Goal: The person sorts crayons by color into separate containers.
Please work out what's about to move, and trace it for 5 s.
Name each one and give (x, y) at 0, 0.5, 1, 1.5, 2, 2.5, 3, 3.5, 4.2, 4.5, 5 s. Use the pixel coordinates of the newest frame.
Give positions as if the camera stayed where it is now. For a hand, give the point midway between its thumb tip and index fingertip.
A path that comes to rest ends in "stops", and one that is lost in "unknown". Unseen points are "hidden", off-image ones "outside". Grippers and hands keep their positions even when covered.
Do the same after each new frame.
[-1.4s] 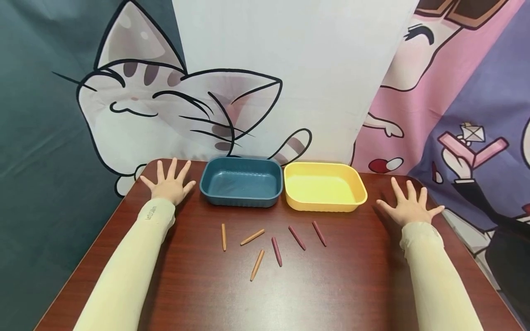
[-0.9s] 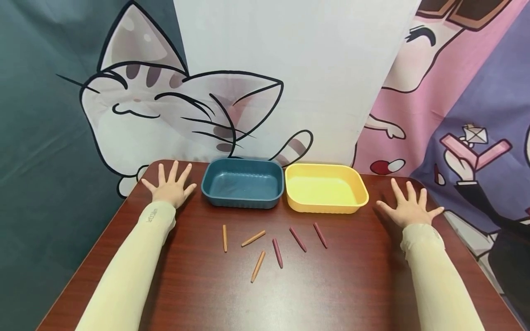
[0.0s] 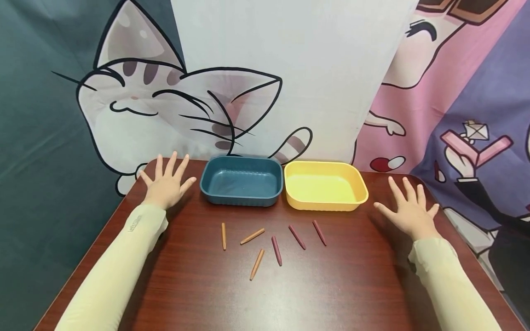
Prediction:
dark red crayon: (320, 233) (320, 233) (320, 233) (320, 233) (317, 227) (316, 225) (313, 226) (300, 215) (282, 192) (275, 181) (268, 177)
left hand: (189, 167) (198, 174) (205, 186) stops
right hand: (383, 191) (362, 202) (333, 215) (318, 226) (317, 231) (317, 227) (311, 219) (298, 208) (280, 184) (272, 176) (264, 173)

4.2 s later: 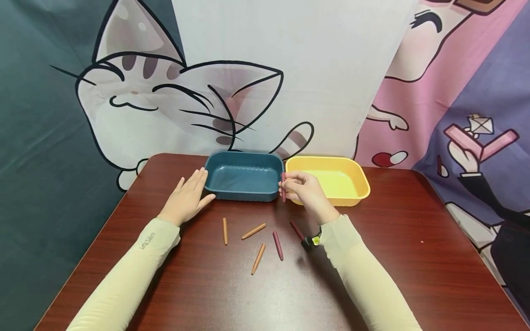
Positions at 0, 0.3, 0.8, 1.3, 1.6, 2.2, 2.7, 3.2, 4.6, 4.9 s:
dark red crayon: (283, 188) (277, 177) (269, 173) (265, 170) hidden hidden hidden (265, 183) stops
right hand: (281, 179) (273, 171) (265, 169) (266, 173) (264, 173) (262, 176) (263, 170) (272, 176) (295, 226) (296, 228)

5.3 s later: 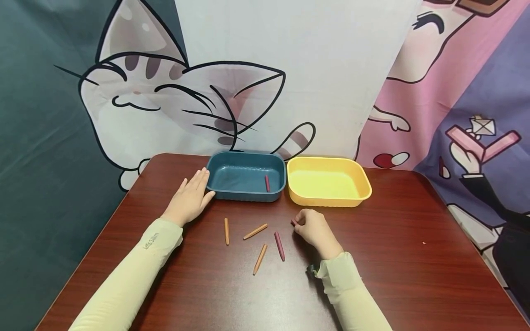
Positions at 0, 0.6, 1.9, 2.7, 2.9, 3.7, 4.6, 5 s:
dark red crayon: (296, 226) (294, 224) (275, 182) (258, 177) (256, 178) (257, 183) stops
right hand: (296, 227) (293, 218) (273, 174) (255, 172) (254, 174) (256, 174) (265, 183) (271, 205)

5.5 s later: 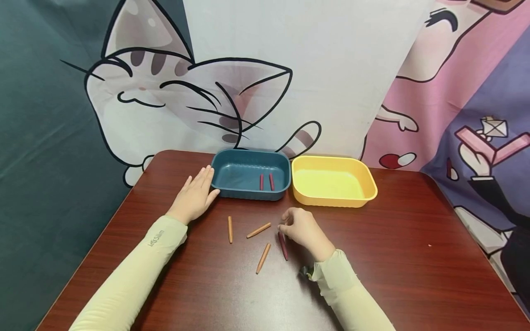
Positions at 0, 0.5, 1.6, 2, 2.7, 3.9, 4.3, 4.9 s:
dark red crayon: (283, 246) (282, 245) (282, 235) (281, 229) (269, 208) (251, 177) (252, 178) (248, 180)
right hand: (280, 226) (280, 239) (279, 230) (277, 222) (269, 198) (250, 169) (251, 172) (254, 174)

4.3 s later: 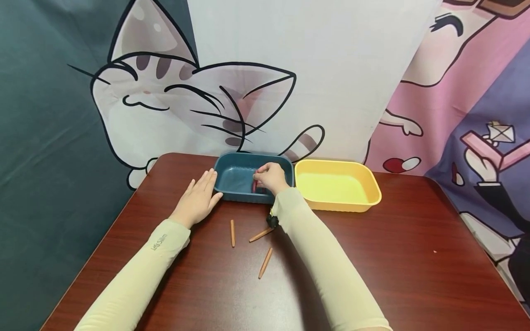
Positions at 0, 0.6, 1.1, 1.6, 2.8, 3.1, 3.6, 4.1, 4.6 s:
right hand: (254, 176) (257, 177) (258, 175) (264, 177) (272, 230) (272, 243) (267, 255) (268, 252) (267, 248)

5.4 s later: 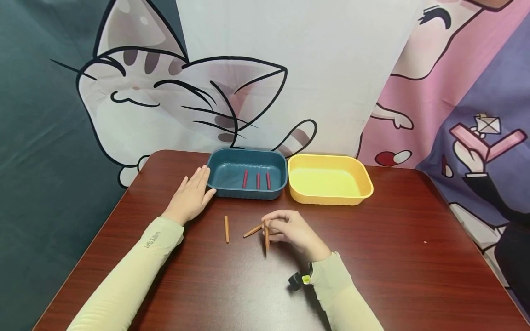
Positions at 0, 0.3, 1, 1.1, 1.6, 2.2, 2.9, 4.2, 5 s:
orange crayon: (267, 236) (271, 232) (296, 208) (302, 204) (326, 186) (340, 179) hidden hidden (342, 187)
right hand: (263, 224) (266, 219) (291, 196) (297, 191) (322, 173) (336, 167) (343, 178) (338, 175) (298, 199)

